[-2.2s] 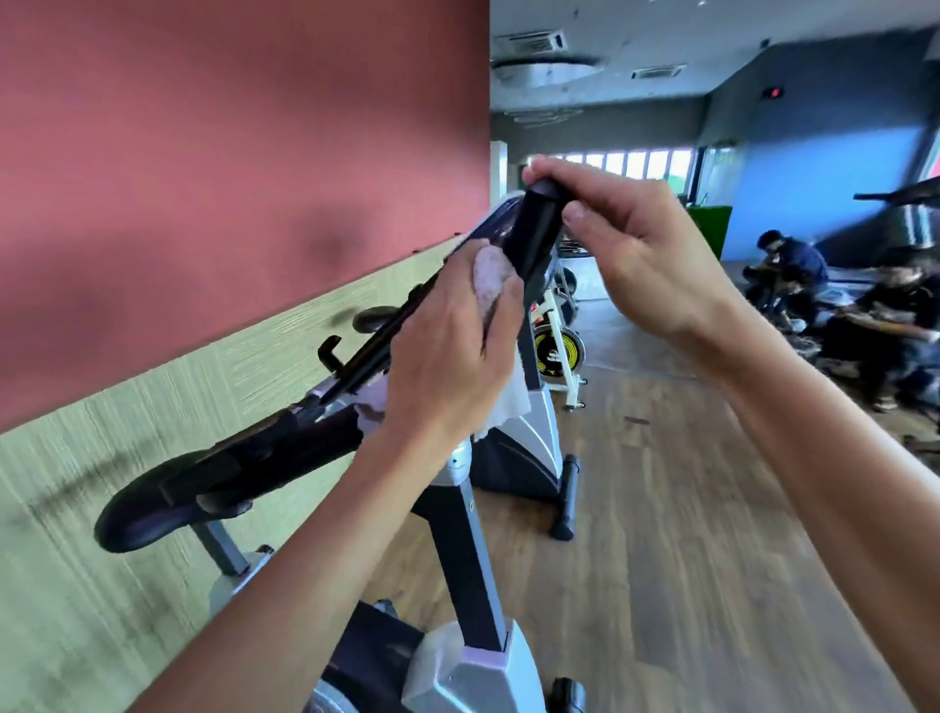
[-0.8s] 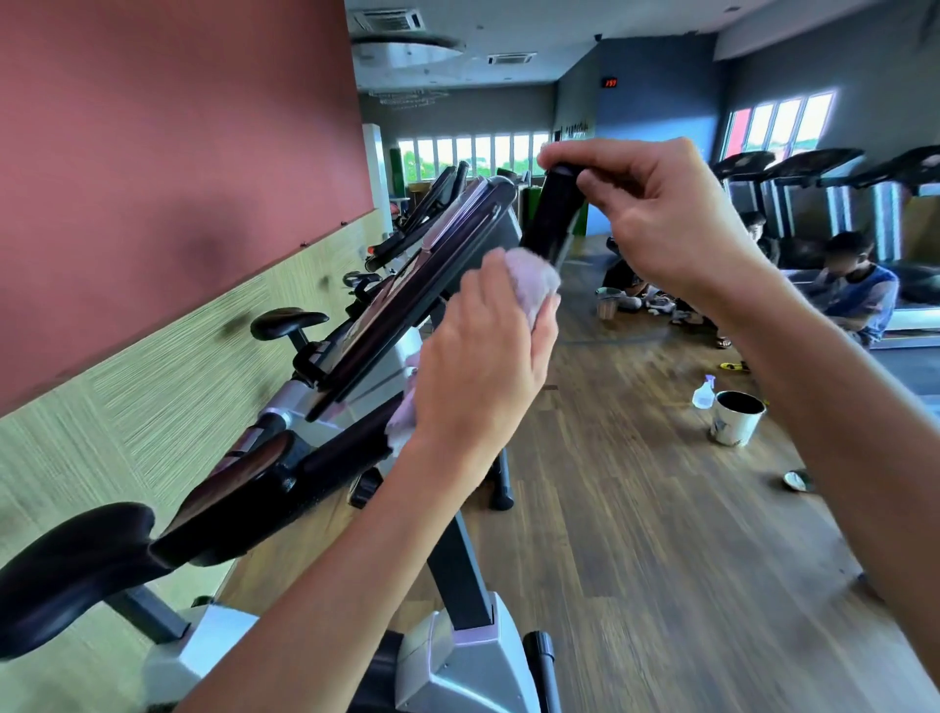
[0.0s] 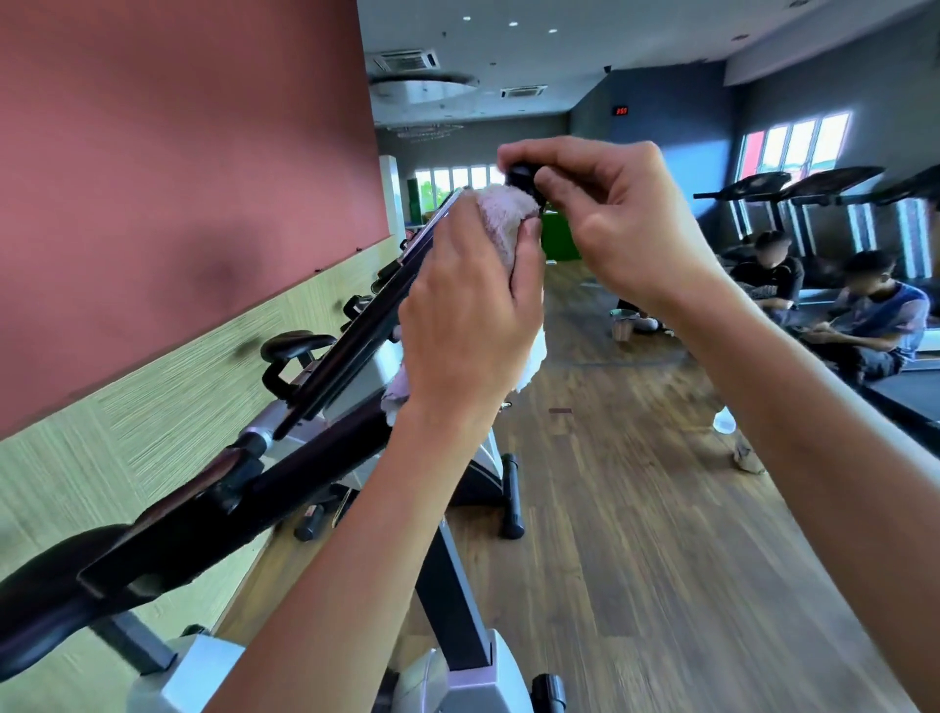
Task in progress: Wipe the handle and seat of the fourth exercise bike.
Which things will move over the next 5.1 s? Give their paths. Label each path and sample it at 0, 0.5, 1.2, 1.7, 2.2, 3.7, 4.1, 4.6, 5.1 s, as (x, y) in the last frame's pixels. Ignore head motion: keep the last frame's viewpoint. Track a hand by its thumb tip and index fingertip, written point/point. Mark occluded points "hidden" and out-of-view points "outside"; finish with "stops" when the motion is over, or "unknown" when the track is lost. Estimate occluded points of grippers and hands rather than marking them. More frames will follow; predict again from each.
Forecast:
light purple cleaning cloth: (504, 228) (499, 287) (510, 209) (516, 222) (482, 341) (269, 507) (221, 555) (195, 572) (246, 536)
left hand: (528, 216)/(477, 201) (524, 274)/(456, 220) (505, 226)/(504, 156) (514, 243)/(502, 192) (483, 323)/(469, 293) (263, 490)/(211, 515) (191, 558)/(145, 573) (173, 579)/(116, 582) (200, 544)/(195, 548)
right hand: (544, 177)/(506, 161) (553, 170)/(499, 154) (569, 202)/(510, 156) (586, 211)/(517, 154) (596, 267)/(525, 198) (389, 477)/(328, 420) (261, 526)/(225, 454) (252, 516)/(239, 448) (260, 524)/(235, 461)

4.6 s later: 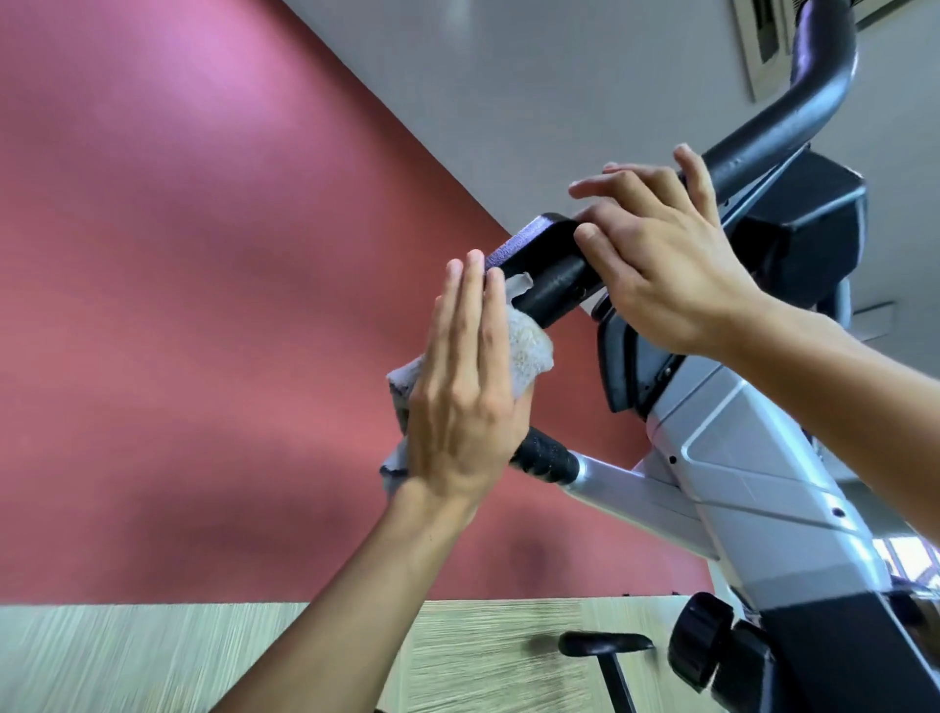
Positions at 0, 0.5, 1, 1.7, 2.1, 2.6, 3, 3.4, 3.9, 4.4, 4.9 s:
light purple cleaning cloth: (519, 350) (574, 306) (568, 313) (441, 433) (490, 440) (488, 442) (455, 432) (457, 425) (447, 421) (453, 423) (460, 422)
left hand: (502, 337)/(476, 272) (531, 316)/(543, 224) (528, 326)/(542, 228) (551, 455)/(535, 400) (603, 474)/(567, 445) (584, 475)/(572, 423) (576, 460)/(529, 418) (574, 466)/(543, 417) (574, 456)/(535, 420) (574, 456)/(534, 426) (574, 461)/(540, 427)
right hand: (591, 221)/(580, 233) (598, 219)/(579, 215) (606, 225)/(584, 217) (582, 493)/(585, 468) (607, 503)/(611, 439) (608, 497)/(606, 434) (607, 498)/(608, 430) (610, 503)/(622, 436) (605, 507)/(599, 439) (603, 505)/(603, 436) (602, 504)/(619, 428)

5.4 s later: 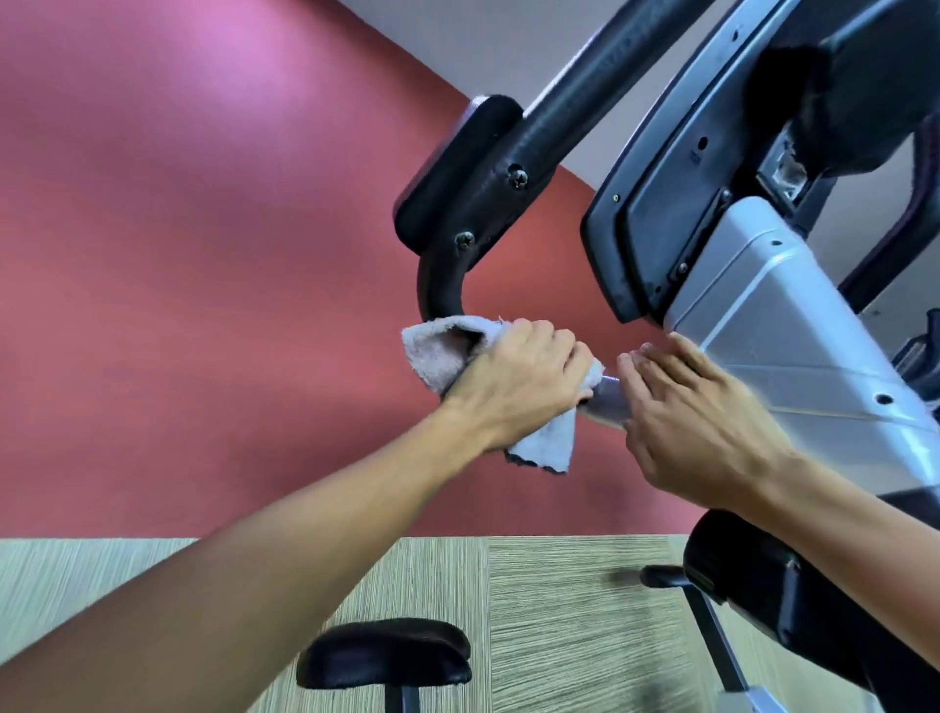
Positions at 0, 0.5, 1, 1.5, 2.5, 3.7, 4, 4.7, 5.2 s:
light purple cleaning cloth: (463, 353) (448, 159) (526, 132) outside (582, 86) (540, 59) (523, 128) (446, 183) (439, 229)
left hand: (588, 374)/(551, 353) (551, 65)/(506, 67) (523, 61)/(495, 128) outside outside/(690, 24) outside/(558, 49) (536, 86)/(593, 94) (463, 156)/(530, 150) (462, 190)/(500, 195)
right hand: (640, 423)/(648, 362) (666, 46)/outside (627, 42)/(623, 39) outside outside outside (620, 46)/(643, 74) (618, 61)/(662, 94) (623, 64)/(662, 104)

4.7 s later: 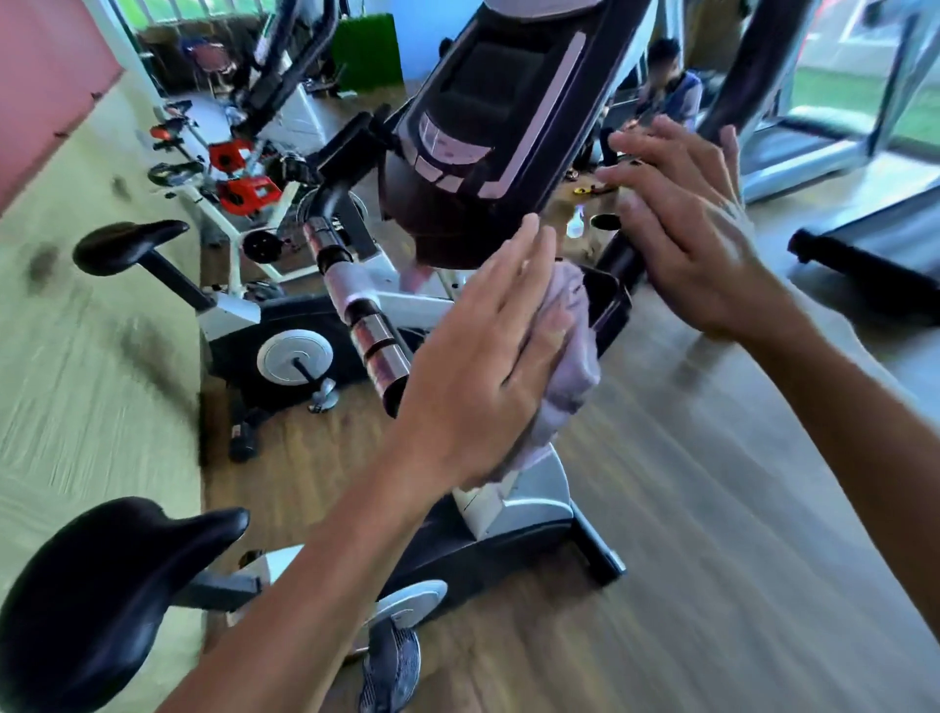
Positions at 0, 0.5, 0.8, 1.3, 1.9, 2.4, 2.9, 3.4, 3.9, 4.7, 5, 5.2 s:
light purple cleaning cloth: (561, 368) (504, 380) (457, 386) (375, 374) (367, 321) (363, 325) (337, 305) (361, 346) (355, 354) (379, 363) (402, 377) (391, 368)
left hand: (556, 312)/(545, 238) (510, 316)/(512, 292) (446, 324)/(453, 300) (499, 423)/(463, 351) (378, 313)/(404, 317) (384, 313)/(420, 322) (388, 318)/(403, 324) (425, 356)/(435, 367) (431, 384)/(434, 378) (466, 413)/(463, 367) (446, 430)/(452, 365) (397, 338)/(402, 328)
right hand: (631, 195)/(601, 185) (629, 198)/(598, 196) (582, 179)/(567, 160) (486, 255)/(518, 273) (489, 298)/(522, 256) (427, 373)/(476, 331) (411, 410)/(442, 372) (447, 396)/(505, 322) (488, 411)/(530, 319) (468, 439)/(521, 318) (488, 460)/(523, 313) (494, 448)/(521, 319)

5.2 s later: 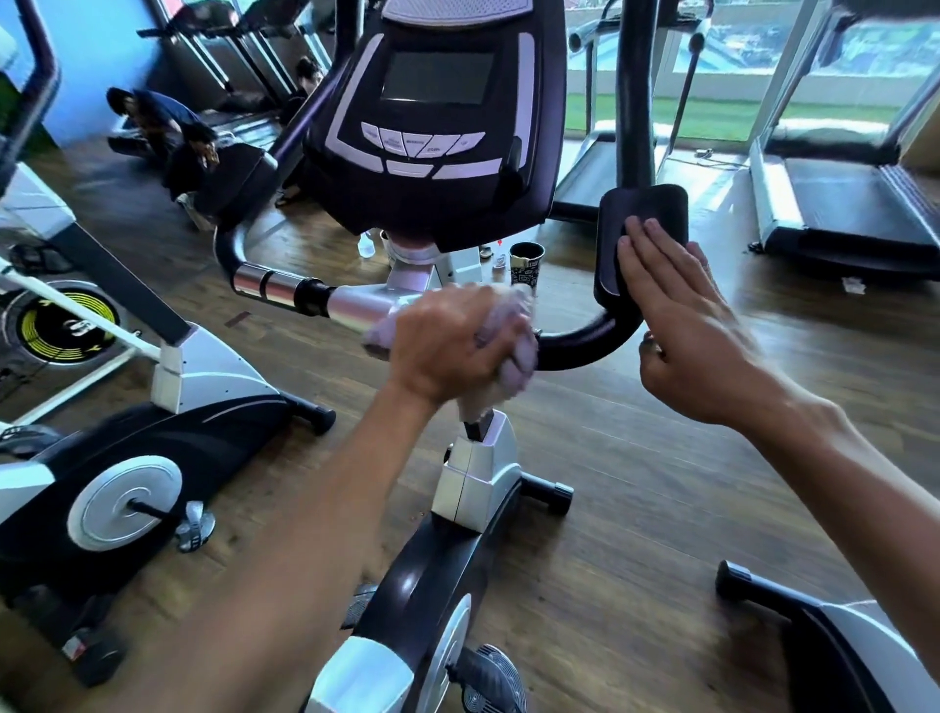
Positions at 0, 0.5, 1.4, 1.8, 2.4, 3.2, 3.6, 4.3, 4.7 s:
light purple cleaning cloth: (496, 341) (477, 330) (452, 377) (419, 535) (336, 691) outside outside outside outside
left hand: (509, 305)/(479, 308) (488, 290)/(467, 307) (488, 408)/(433, 329) (407, 519)/(373, 490) (295, 628)/(278, 655) outside outside outside outside
right hand: (654, 335)/(628, 236) (526, 370)/(543, 304) (446, 378)/(445, 344) (416, 473)/(396, 472) (358, 682)/(348, 594) (303, 679)/outside outside outside outside

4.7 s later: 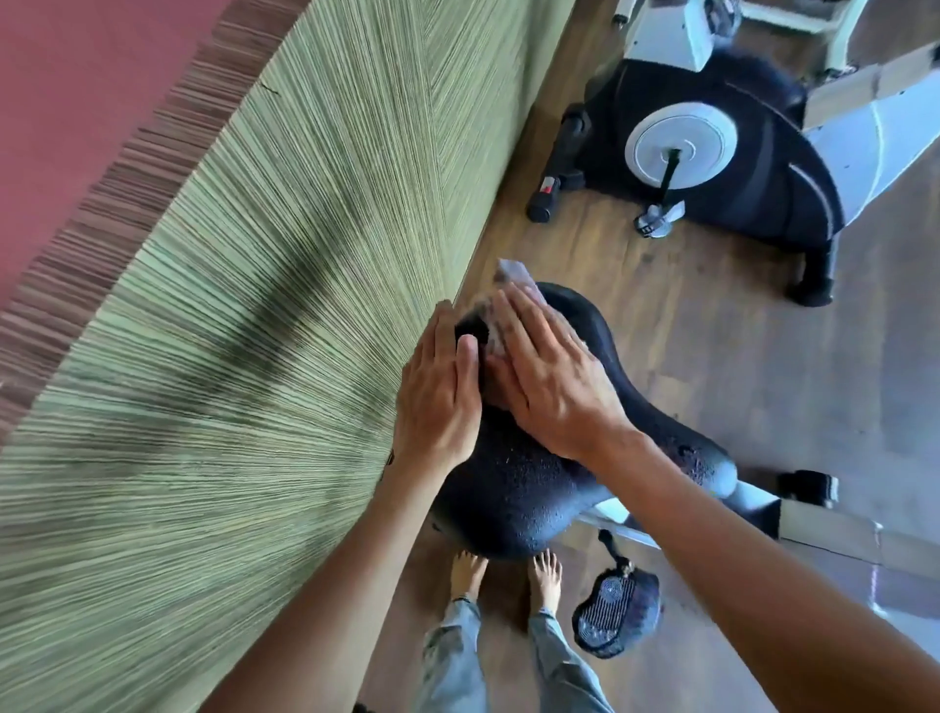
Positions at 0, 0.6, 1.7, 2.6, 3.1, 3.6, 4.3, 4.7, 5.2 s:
light purple cleaning cloth: (507, 306) (550, 323) (466, 319) (512, 402) (512, 476) (494, 446) (490, 456) (568, 455) (659, 450)
left hand: (467, 337)/(449, 303) (444, 335)/(424, 303) (433, 355)/(398, 316) (517, 402)/(539, 348) (505, 460)/(518, 405) (529, 438)/(500, 378) (386, 345)/(431, 336) (462, 382)/(477, 344) (485, 389)/(478, 345)
right hand: (504, 348)/(513, 299) (557, 336)/(552, 296) (465, 334)/(452, 308) (568, 389)/(556, 350) (582, 392)/(563, 347) (592, 393)/(583, 355) (478, 444)/(539, 406) (574, 455)/(621, 408) (652, 474)/(690, 427)

